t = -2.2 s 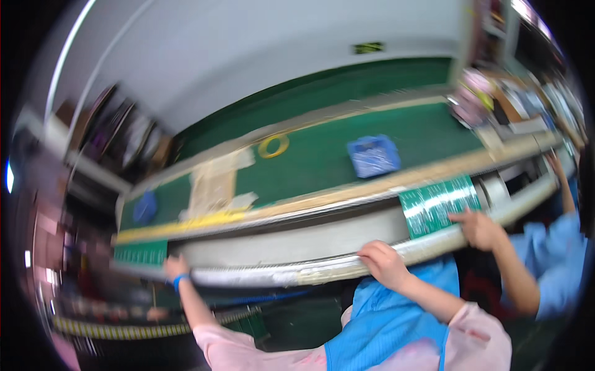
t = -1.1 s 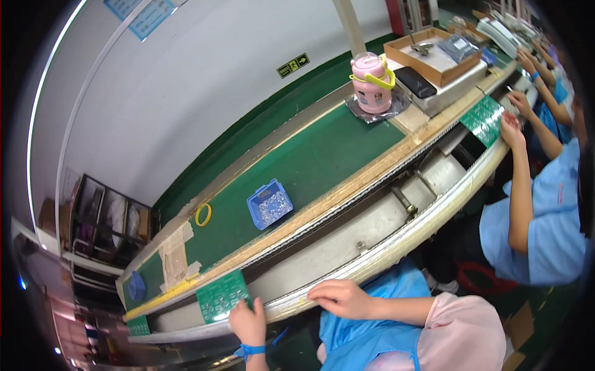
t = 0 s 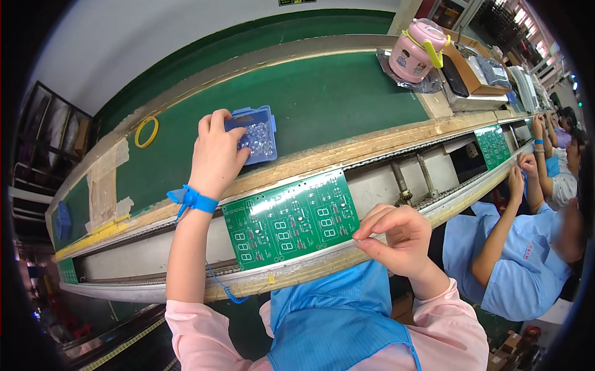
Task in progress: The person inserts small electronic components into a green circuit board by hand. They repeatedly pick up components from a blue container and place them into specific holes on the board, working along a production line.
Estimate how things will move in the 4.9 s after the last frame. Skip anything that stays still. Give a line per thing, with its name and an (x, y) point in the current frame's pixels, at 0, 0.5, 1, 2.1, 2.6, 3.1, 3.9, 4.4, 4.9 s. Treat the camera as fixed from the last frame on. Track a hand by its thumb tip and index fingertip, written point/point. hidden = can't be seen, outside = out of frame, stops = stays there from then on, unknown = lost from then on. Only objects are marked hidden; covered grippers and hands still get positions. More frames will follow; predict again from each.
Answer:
blue plastic parts bin: (249, 136) (260, 155) (264, 149) stops
left hand: (243, 153)/(242, 133) (251, 170)/(251, 160) (259, 169)/(262, 161) (290, 208)/(296, 201) (290, 209)/(296, 201) (279, 209)/(283, 203) (283, 207)/(284, 198) (287, 203)/(286, 199) (284, 208)/(285, 202)
right hand: (359, 246)/(372, 232) (349, 226)/(354, 208) (329, 188)/(330, 173) (340, 186)/(345, 170) (341, 186)/(344, 171) (332, 182)/(332, 172) (270, 161)/(274, 157) (327, 181)/(321, 177) (323, 190)/(319, 187)

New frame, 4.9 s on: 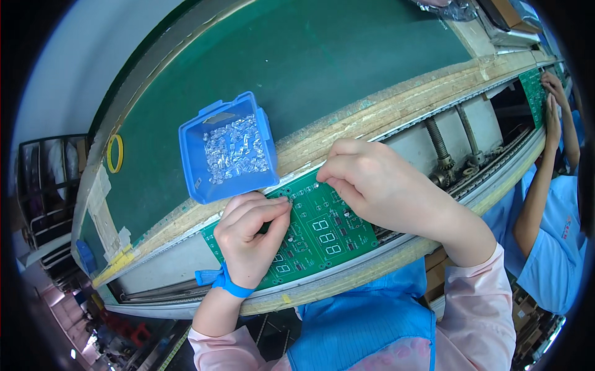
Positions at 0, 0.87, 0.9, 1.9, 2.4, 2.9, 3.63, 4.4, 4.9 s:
left hand: (286, 210)/(285, 206) (281, 211)/(279, 209) (281, 211)/(279, 209) (283, 210)/(283, 209) (286, 204)/(285, 200) (291, 202)/(290, 191) (291, 211)/(293, 198) (291, 206)/(293, 194) (289, 202)/(287, 194)
right hand: (334, 182)/(328, 177) (336, 191)/(329, 183) (336, 191)/(329, 183) (338, 195)/(339, 190) (336, 185)/(330, 181) (334, 169)/(327, 165) (331, 191)/(308, 173) (332, 180)/(312, 149) (328, 183)/(298, 150)

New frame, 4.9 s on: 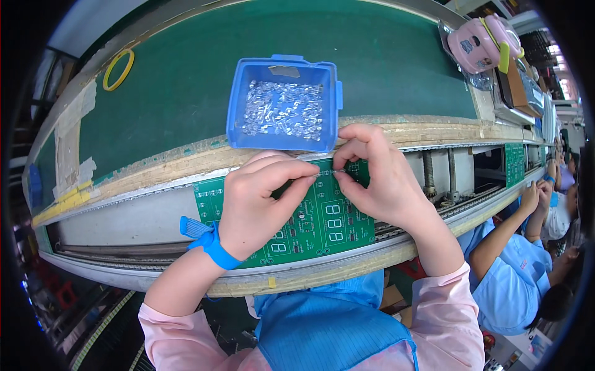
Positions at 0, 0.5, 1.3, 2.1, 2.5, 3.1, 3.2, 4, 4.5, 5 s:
green circuit board: (284, 215) (284, 215) (284, 215) (284, 215) (284, 215) (284, 215) (284, 215) (284, 215) (306, 205) (312, 209)
left hand: (307, 179)/(311, 171) (306, 182)/(312, 173) (288, 179)/(300, 166) (314, 176)/(326, 160) (315, 178)/(315, 171) (309, 177)/(311, 172) (309, 179)/(311, 172) (311, 180)/(308, 170) (319, 200)/(295, 198) (271, 121)/(260, 115)
right hand: (344, 174)/(339, 133) (352, 155)/(350, 125) (259, 125)/(256, 113) (295, 114)/(293, 105) (358, 161)/(350, 155) (350, 163)/(347, 157) (352, 164)/(349, 160) (350, 167)/(347, 164) (358, 164)/(350, 159) (361, 168)/(354, 159)

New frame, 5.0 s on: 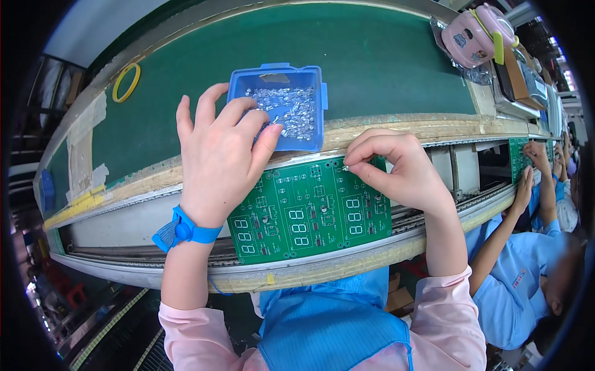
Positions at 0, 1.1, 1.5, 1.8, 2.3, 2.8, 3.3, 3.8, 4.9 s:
left hand: (267, 127)/(258, 121) (267, 127)/(261, 124) (265, 117)/(261, 110) (262, 133)/(271, 115) (319, 189)/(324, 179) (321, 187)/(319, 178) (322, 184)/(323, 177) (330, 185)/(330, 177) (285, 131)/(270, 124)
right hand: (355, 168)/(348, 159) (355, 168)/(346, 153) (353, 172)/(341, 156) (358, 149)/(351, 135) (278, 119)/(277, 112) (280, 112)/(286, 108) (363, 184)/(359, 182) (365, 197)/(362, 195) (373, 154)/(365, 148)

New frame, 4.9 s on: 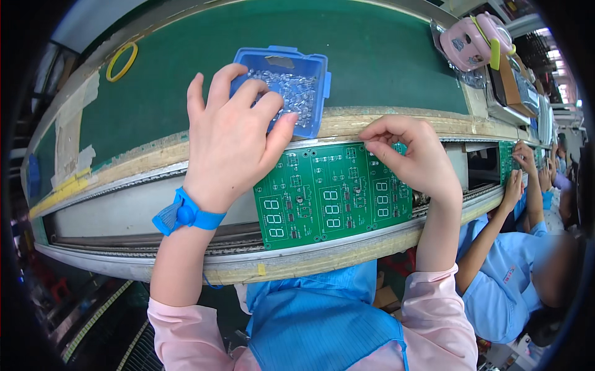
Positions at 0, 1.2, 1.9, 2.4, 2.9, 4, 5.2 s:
left hand: (284, 115)/(269, 107) (286, 124)/(274, 118) (289, 125)/(278, 117) (286, 126)/(276, 119) (287, 126)/(278, 116) (295, 187)/(303, 174) (308, 165)/(313, 162)
right hand: (370, 145)/(362, 138) (356, 157)/(353, 151) (355, 160)/(350, 155) (389, 168)/(389, 162) (376, 165)/(376, 157) (288, 104)/(293, 99) (357, 114)/(352, 116)

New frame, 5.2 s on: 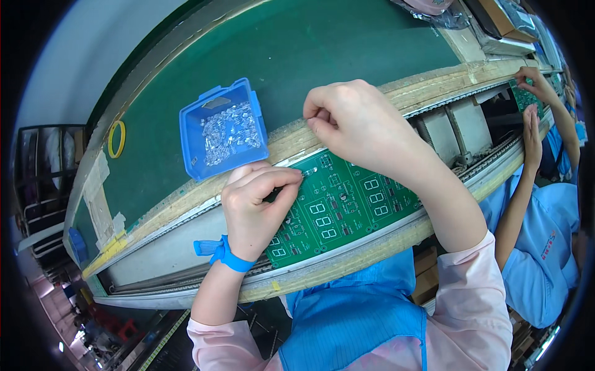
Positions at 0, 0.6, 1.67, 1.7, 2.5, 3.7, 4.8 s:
blue plastic parts bin: (224, 130) (224, 130) (224, 130) (224, 130) (237, 116) (217, 131) (217, 131)
left hand: (294, 182)/(295, 179) (295, 180)/(297, 177) (257, 157)/(255, 146) (248, 150)/(247, 141) (243, 124)/(240, 123) (285, 197)/(287, 182) (284, 189)/(285, 181)
right hand: (321, 118)/(319, 120) (322, 120)/(320, 121) (332, 134)/(320, 127) (332, 139)/(320, 132) (332, 167)/(326, 160) (329, 168)/(300, 156) (247, 133)/(249, 123)

